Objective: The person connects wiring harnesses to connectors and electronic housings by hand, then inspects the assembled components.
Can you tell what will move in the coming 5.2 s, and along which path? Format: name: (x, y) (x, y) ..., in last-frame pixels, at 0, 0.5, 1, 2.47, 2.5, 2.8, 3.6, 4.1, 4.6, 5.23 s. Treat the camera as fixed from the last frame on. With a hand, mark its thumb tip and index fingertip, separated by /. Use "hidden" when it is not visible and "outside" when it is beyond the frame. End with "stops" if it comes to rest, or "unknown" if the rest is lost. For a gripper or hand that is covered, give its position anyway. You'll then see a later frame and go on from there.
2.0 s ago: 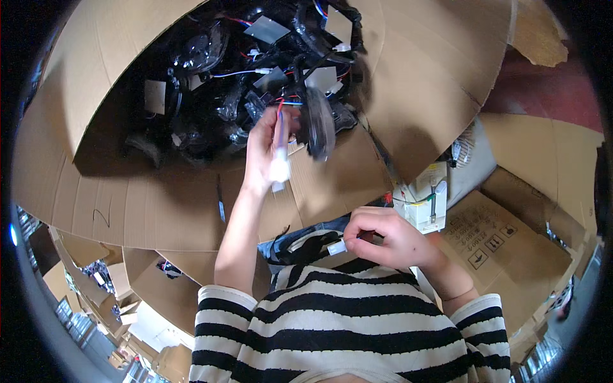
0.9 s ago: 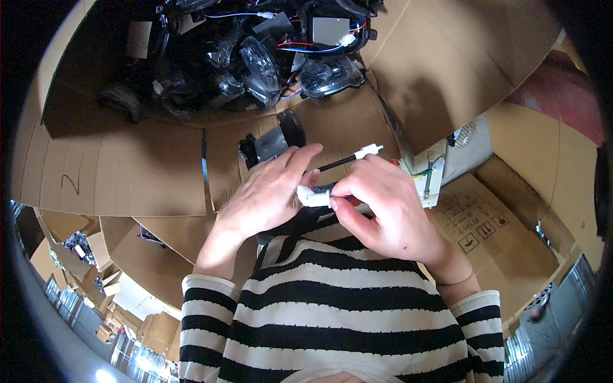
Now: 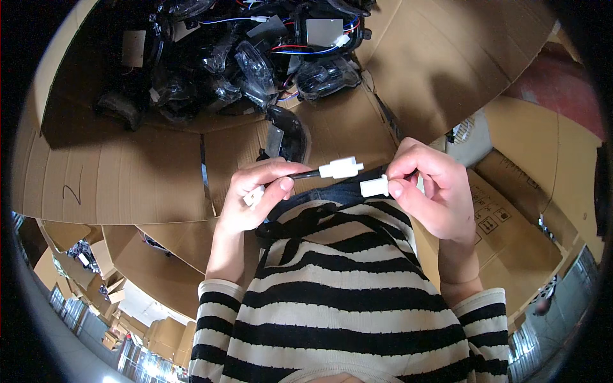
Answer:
white test plug with wires: (374, 188) (364, 179) (357, 174) (327, 210) (329, 207) (345, 209) (334, 210) (326, 221) (321, 203) (342, 175)
black lamp housing with wiring harness: (136, 48) (136, 48) (136, 48) (136, 48) (136, 48) (136, 48) (143, 62) (270, 172) (262, 145) (274, 144)
left hand: (291, 183)/(303, 169) (285, 192)/(299, 183) (289, 178)/(300, 171) (142, 191)/(140, 180) (157, 158)/(157, 144) (134, 71)/(137, 65) (104, 68)/(108, 71) (230, 145)/(252, 143) (288, 187)/(298, 161) (298, 191)/(296, 156)
right hand: (390, 188)/(391, 187) (381, 177)/(387, 175) (375, 178)/(380, 174) (347, 215)/(354, 215) (346, 214)/(352, 213) (360, 214)/(364, 215) (348, 215)/(355, 215) (343, 226)/(349, 224) (334, 211)/(339, 214) (356, 184)/(361, 193)

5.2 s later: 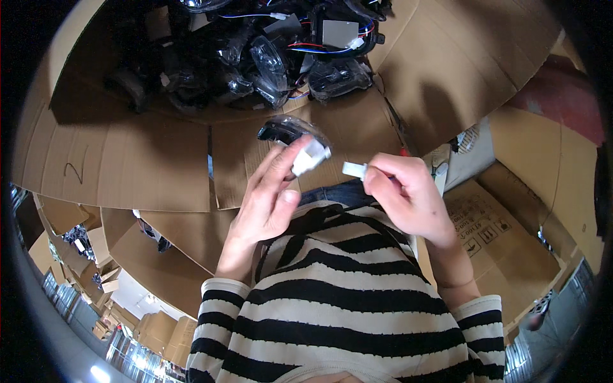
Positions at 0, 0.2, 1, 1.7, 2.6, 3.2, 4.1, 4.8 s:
white test plug with wires: (353, 169) (360, 193) (363, 218) (385, 217) (356, 231) (355, 220) (349, 200) (346, 175)
black lamp housing with wiring harness: (289, 133) (282, 144) (291, 148) (235, 202) hidden hidden hidden hidden
black lamp housing with wiring harness: (269, 67) (269, 67) (269, 67) (269, 67) (269, 67) (284, 77) (321, 104) (304, 115)
left hand: (309, 183)/(309, 147) (300, 185)/(309, 161) (279, 195)/(291, 201) (121, 291)/(121, 289) (309, 70)/(308, 45) (313, 61)/(307, 56) (308, 138)/(323, 104) (323, 159)/(336, 123)
right hand: (368, 178)/(372, 188) (376, 196)/(381, 203) (381, 220)/(386, 216) (407, 221)/(415, 222) (374, 233)/(378, 230) (372, 222)/(378, 222) (367, 204)/(375, 210) (358, 188)/(367, 189)

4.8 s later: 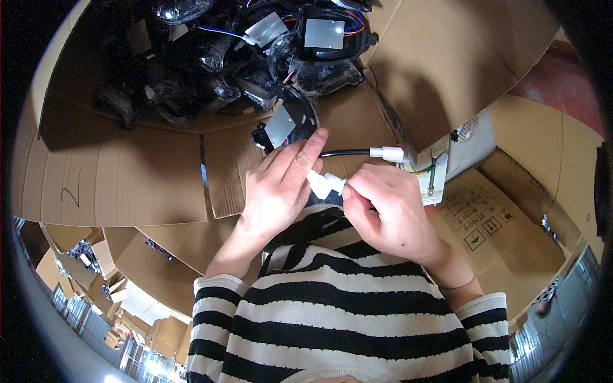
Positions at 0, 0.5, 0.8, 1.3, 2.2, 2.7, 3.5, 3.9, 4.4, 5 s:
white test plug with wires: (335, 183) (340, 180) (365, 188) (391, 217) (406, 200) (361, 224) (385, 221) (371, 220) (341, 235) (338, 224)
black lamp housing with wiring harness: (287, 122) (302, 128) (300, 125) (301, 136) (287, 149) (129, 257) hidden hidden hidden hidden
black lamp housing with wiring harness: (326, 34) (326, 34) (326, 34) (326, 34) (326, 34) (326, 34) (314, 38) (320, 90) (304, 153) (281, 158)
left hand: (313, 164)/(323, 128) (310, 164)/(322, 127) (308, 167)/(317, 148) (298, 183)/(305, 182) (209, 228)/(215, 212) (102, 277)/(108, 280) (350, 38)/(340, 32) (293, 77)/(305, 81) (312, 183)/(315, 148) (311, 220)/(330, 184)
right hand: (349, 195)/(358, 196) (358, 185)/(363, 191) (378, 200)/(387, 201) (403, 222)/(411, 222) (415, 207)/(423, 208) (378, 227)/(389, 228) (401, 226)/(405, 226) (388, 225)/(393, 225) (358, 240)/(367, 244) (358, 234)/(363, 228)

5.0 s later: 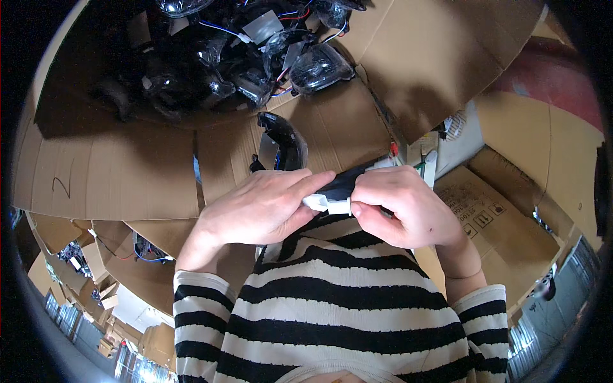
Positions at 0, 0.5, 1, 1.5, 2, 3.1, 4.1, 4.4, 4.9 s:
white test plug with wires: (339, 207) (342, 202) (393, 215) (376, 208) (368, 209) (357, 210) (359, 209) (356, 203) (360, 197)
black lamp housing with wiring harness: (281, 144) (290, 143) (296, 138) (294, 135) (287, 141) hidden hidden hidden hidden
black lamp housing with wiring harness: (320, 68) (320, 68) (320, 68) (320, 68) (320, 68) (320, 68) (306, 76) (281, 97) (299, 96)
left hand: (309, 207)/(328, 170) (314, 214)/(323, 194) (300, 198)/(311, 188) (300, 195)/(310, 188) (290, 219)/(300, 209) (241, 141)/(245, 131) (280, 121)/(275, 106) (302, 138)/(319, 131) (330, 155)/(335, 139)
right hand: (359, 216)/(363, 211) (360, 208)/(367, 204) (408, 217)/(413, 219) (393, 214)/(399, 216) (386, 213)/(389, 214) (373, 214)/(377, 213) (373, 213)/(375, 216) (370, 205)/(372, 208) (372, 203)/(375, 204)

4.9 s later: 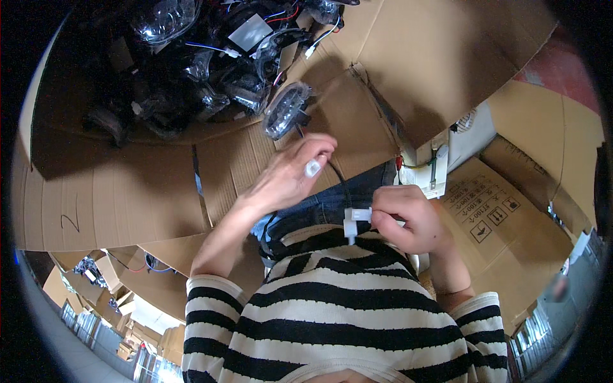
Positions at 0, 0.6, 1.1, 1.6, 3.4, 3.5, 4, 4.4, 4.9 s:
white test plug with wires: (361, 214) (349, 192) (345, 172) (399, 208) (399, 182) (460, 149) (521, 77) hidden hidden
black lamp housing with wiring harness: (286, 109) (283, 121) (281, 117) (287, 119) (238, 125) (153, 187) (145, 295) hidden hidden
large cardboard box of lamps, marked 2: (239, 78) (239, 78) (239, 78) (239, 78) (239, 78) (239, 78) (239, 78) (211, 48) (186, 10)
left hand: (329, 167)/(334, 149) (324, 168)/(329, 136) (327, 165)/(330, 140) (324, 183)/(337, 172) (305, 186)/(310, 170) (221, 221)/(214, 205) (127, 316)/(127, 316) (126, 209)/(111, 190) unknown
right hand: (374, 221)/(378, 221) (361, 195)/(368, 201) (358, 181)/(364, 183) (408, 213)/(416, 219) (414, 182)/(412, 192) (464, 156)/(454, 167) (527, 80)/(526, 60) (493, 54)/(486, 48) (488, 59)/(482, 51)

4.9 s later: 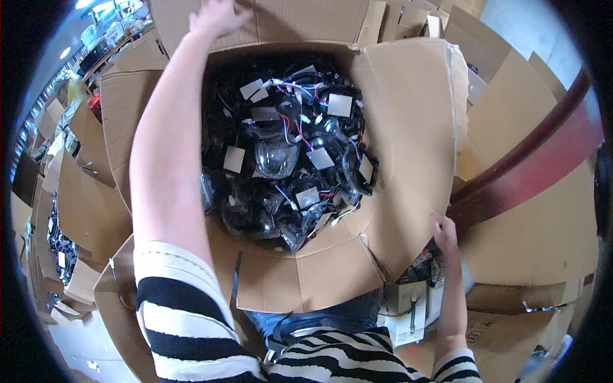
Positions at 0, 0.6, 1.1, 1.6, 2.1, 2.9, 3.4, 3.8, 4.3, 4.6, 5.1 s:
white test plug with wires: hidden hidden hidden hidden (430, 253) (349, 335) (357, 297) (325, 288) (328, 278) (343, 285) (345, 281)
black lamp housing with wiring harness: hidden hidden hidden (301, 199) (301, 199) (280, 249) (292, 262) (297, 254) (298, 259) (301, 253) (303, 254)
large cardboard box of lamps, marked 2: (287, 168) (281, 169) (285, 177) (284, 191) (290, 219) (293, 224) stops
left hand: (249, 17)/(233, 5) (129, 215)/(115, 212) (176, 213)/(169, 221) (194, 263)/(194, 271) (183, 272)/(186, 286) (290, 267)/(291, 263) (296, 274)/(303, 268) (306, 292)/(314, 265) (306, 283)/(311, 265) (305, 287)/(308, 281) (299, 283)/(304, 284)
right hand: (433, 216)/(431, 212) (432, 212)/(431, 215) (431, 178)/(437, 184) (429, 233)/(428, 233) (430, 254)/(429, 250) (354, 337)/(354, 334) (361, 297)/(363, 294) (333, 289)/(335, 287) (337, 280)/(338, 279) (349, 285)/(351, 283) (354, 280)/(354, 277)

